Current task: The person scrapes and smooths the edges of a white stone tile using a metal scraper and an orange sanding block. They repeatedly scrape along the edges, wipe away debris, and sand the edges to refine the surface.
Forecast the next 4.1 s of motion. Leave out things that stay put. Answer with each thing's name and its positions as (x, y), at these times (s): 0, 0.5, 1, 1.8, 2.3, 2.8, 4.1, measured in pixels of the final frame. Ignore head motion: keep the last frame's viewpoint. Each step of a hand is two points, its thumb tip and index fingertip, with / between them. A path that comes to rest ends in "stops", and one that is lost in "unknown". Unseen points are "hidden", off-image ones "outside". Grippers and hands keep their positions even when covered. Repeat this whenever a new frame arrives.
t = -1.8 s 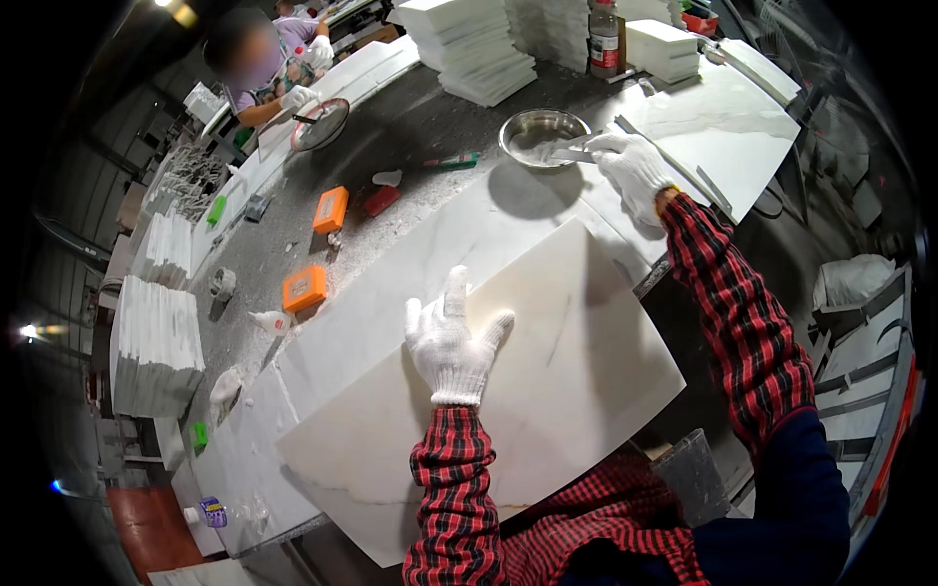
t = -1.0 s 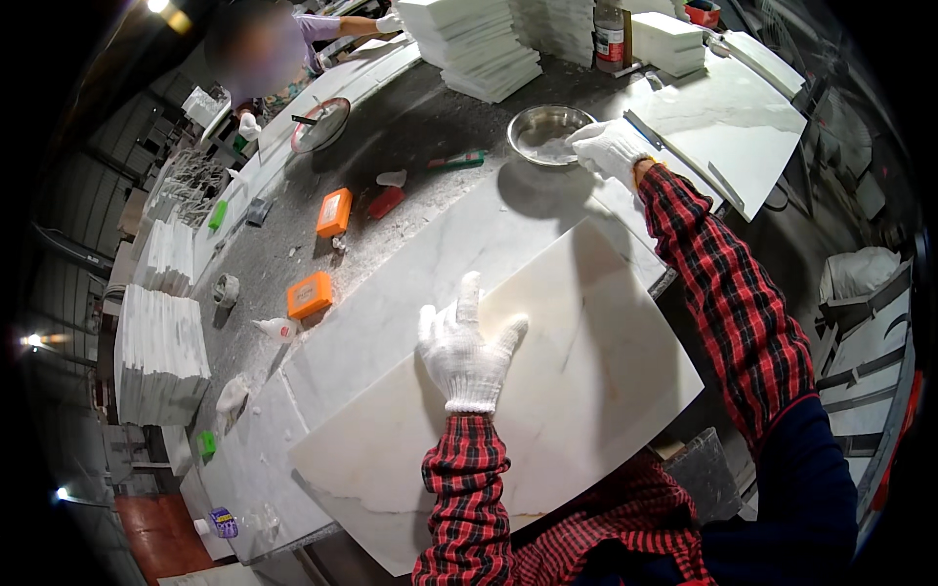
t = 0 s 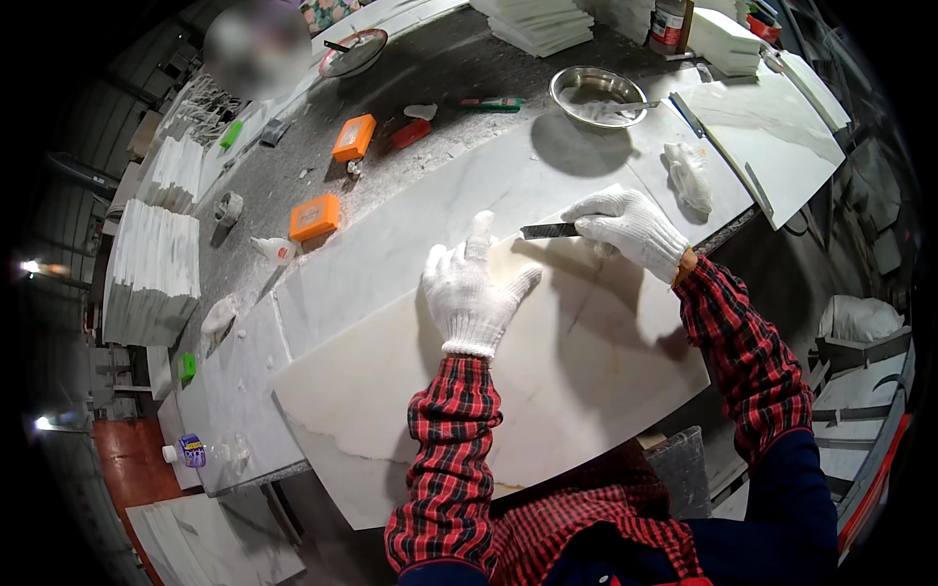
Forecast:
flat metal scraper blade: (554, 230) (550, 235) (556, 232) (565, 224) (576, 212) (577, 230) (560, 246)
right hand: (584, 224)/(570, 220) (582, 228)/(569, 224) (591, 230)/(576, 223) (599, 224)/(588, 212) (611, 221)/(596, 204) (609, 255)/(601, 228) (572, 281)/(572, 249)

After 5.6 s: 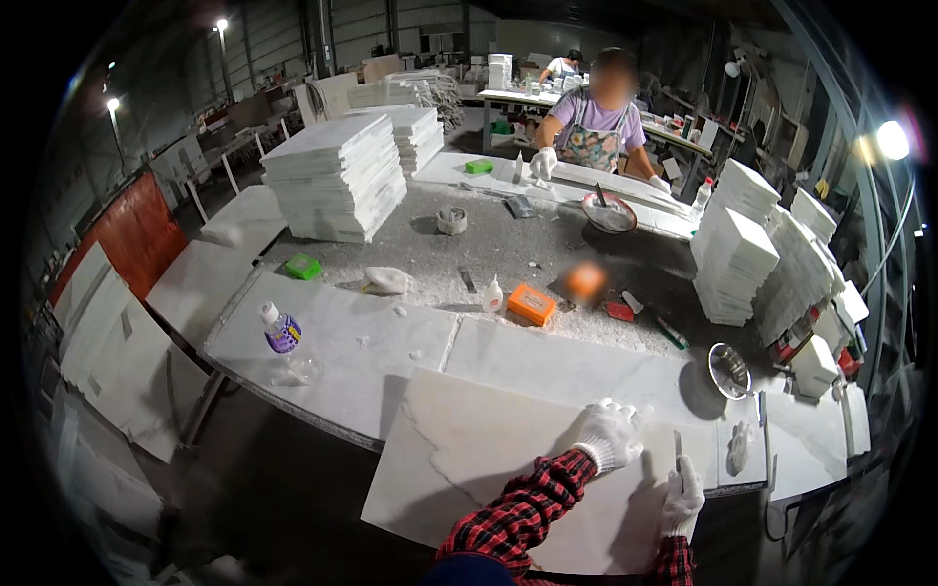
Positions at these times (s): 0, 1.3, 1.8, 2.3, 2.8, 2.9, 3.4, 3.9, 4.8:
flat metal scraper blade: (679, 451) (722, 368) hidden hidden hidden hidden (730, 370) stops
small white glue squeeze bottle: (492, 296) (492, 296) (492, 296) (505, 300) (549, 287) (593, 308) (676, 458) (666, 449) (664, 447)
left hand: (640, 445)/(642, 408) (641, 442)/(645, 407) (645, 440)/(640, 425) (647, 451)/(640, 437) (644, 440)/(633, 426) (640, 440)/(628, 425) (628, 446)/(636, 403) stops
right hand: (677, 476)/(683, 460) (727, 383)/(736, 385) (551, 320)/(549, 296) (505, 311)/(512, 305) (547, 302)/(551, 299) (592, 325)/(592, 319) (675, 468)/(672, 463) (668, 457)/(664, 453) (666, 453)/(662, 451)

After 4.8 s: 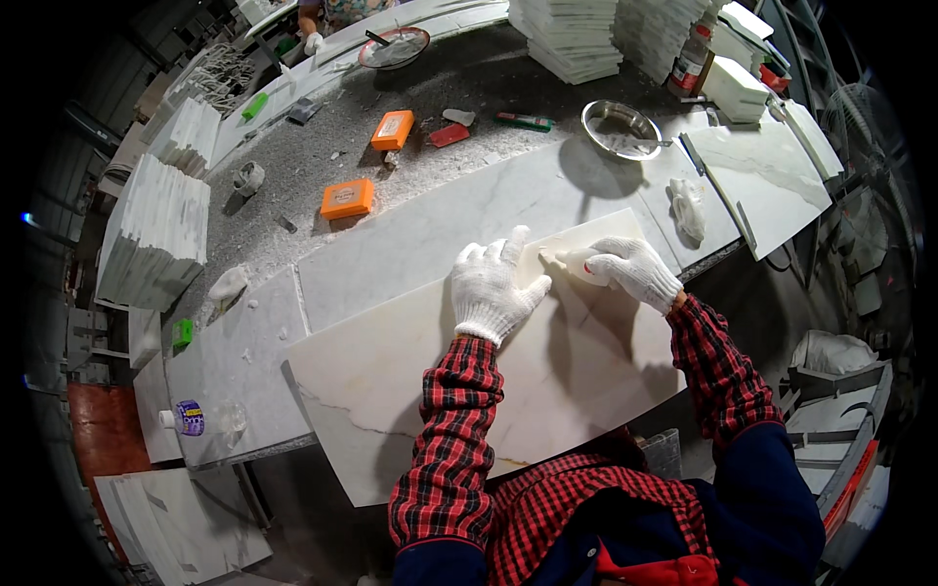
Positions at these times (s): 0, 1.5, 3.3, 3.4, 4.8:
small white glue squeeze bottle: (580, 264) (583, 262) (596, 247) stops
right hand: (593, 263)/(590, 260) (596, 263)/(591, 260) (609, 248)/(607, 247) stops

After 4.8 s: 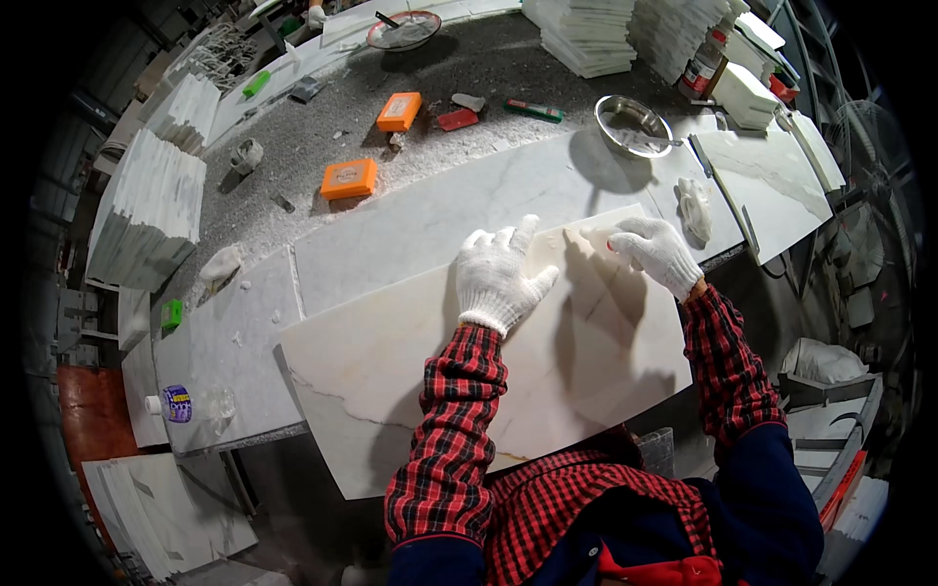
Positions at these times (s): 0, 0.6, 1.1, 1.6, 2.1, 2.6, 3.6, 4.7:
flat metal scraper blade: (633, 125) (633, 125) (633, 125) (633, 125) (633, 125) (634, 139) (623, 189) (592, 223)
small white glue squeeze bottle: (605, 240) (571, 156) (446, 142) (438, 147) stops
right hand: (617, 242)/(617, 245) (579, 161)/(567, 157) (446, 152)/(457, 145) (555, 140)/(551, 122) (663, 164)/(680, 146) (641, 140)/(637, 140) (655, 188)/(641, 185) (620, 227)/(607, 219)

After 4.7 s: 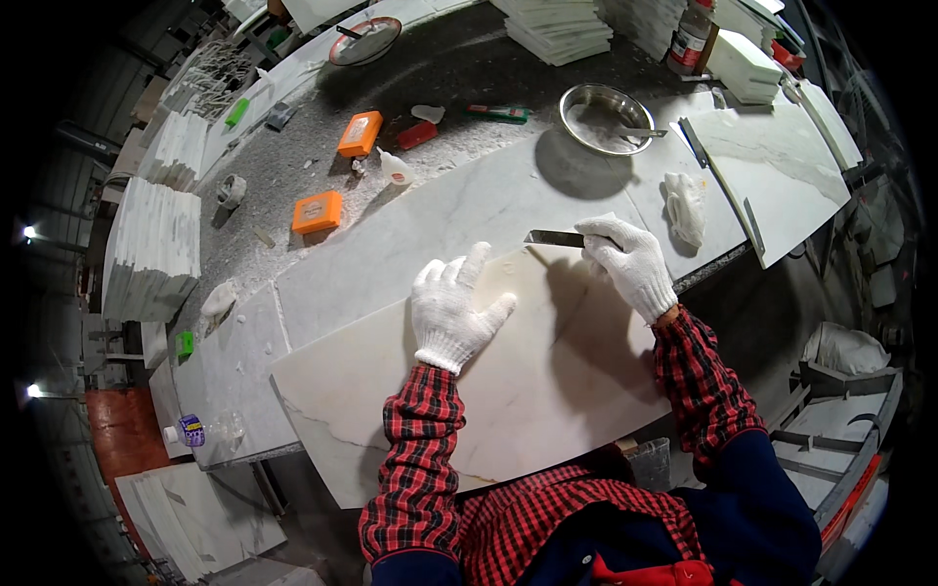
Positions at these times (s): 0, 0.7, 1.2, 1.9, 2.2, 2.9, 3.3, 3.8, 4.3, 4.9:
flat metal scraper blade: (558, 239) (559, 249) (556, 247) (572, 250) (549, 268) (587, 233) (575, 211) (584, 217) (583, 217) (556, 249)
left hand: (507, 300)/(482, 248) (508, 300)/(481, 247) (509, 300)/(482, 247) (508, 300)/(482, 246) (511, 295)/(482, 242) (513, 290)/(483, 236) (559, 328)/(561, 273) (498, 260)/(466, 213) (452, 263)/(431, 224) (448, 266)/(431, 238)
right hand: (592, 241)/(578, 232) (593, 249)/(581, 239) (591, 243)/(579, 236) (606, 251)/(594, 245) (584, 271)/(576, 255) (600, 255)/(605, 236) (589, 229)/(593, 212) (587, 230)/(592, 213) (589, 229)/(593, 213) (574, 266)/(570, 247)

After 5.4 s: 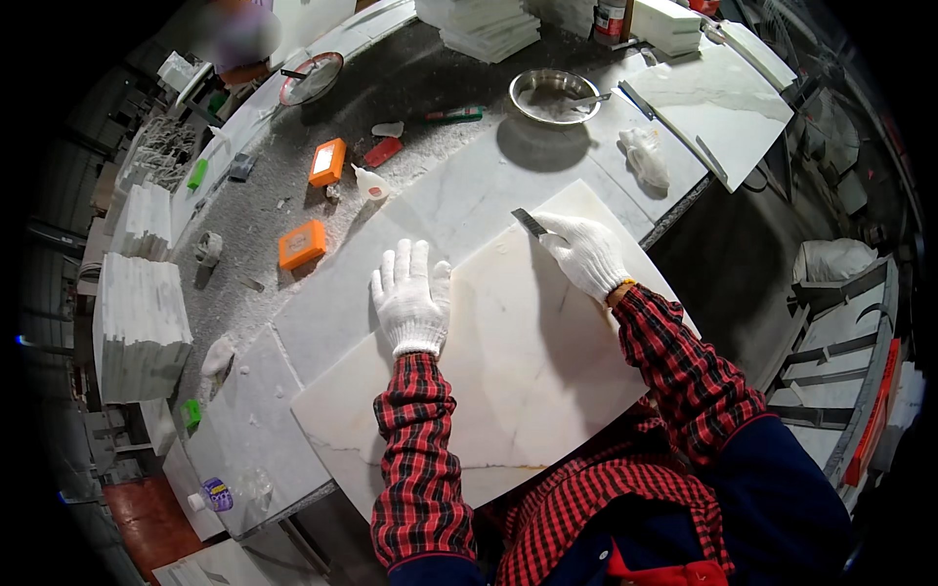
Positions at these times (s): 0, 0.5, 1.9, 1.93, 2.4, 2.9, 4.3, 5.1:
flat metal scraper blade: (533, 226) (528, 228) (523, 230) (527, 225) (518, 229) (520, 241) (537, 207) (530, 236)
left hand: (442, 268)/(419, 245) (441, 265)/(417, 243) (438, 268)/(417, 246) (437, 268)/(416, 245) (439, 265)/(416, 244) (438, 266)/(415, 246) (432, 282)/(406, 252) (440, 283)/(423, 284)
right hand: (545, 238)/(535, 218) (543, 242)/(531, 226) (539, 242)/(533, 233) (540, 239)/(534, 230) (535, 243)/(526, 234) (533, 262)/(521, 234) (543, 229)/(543, 202) (543, 259)/(542, 228)

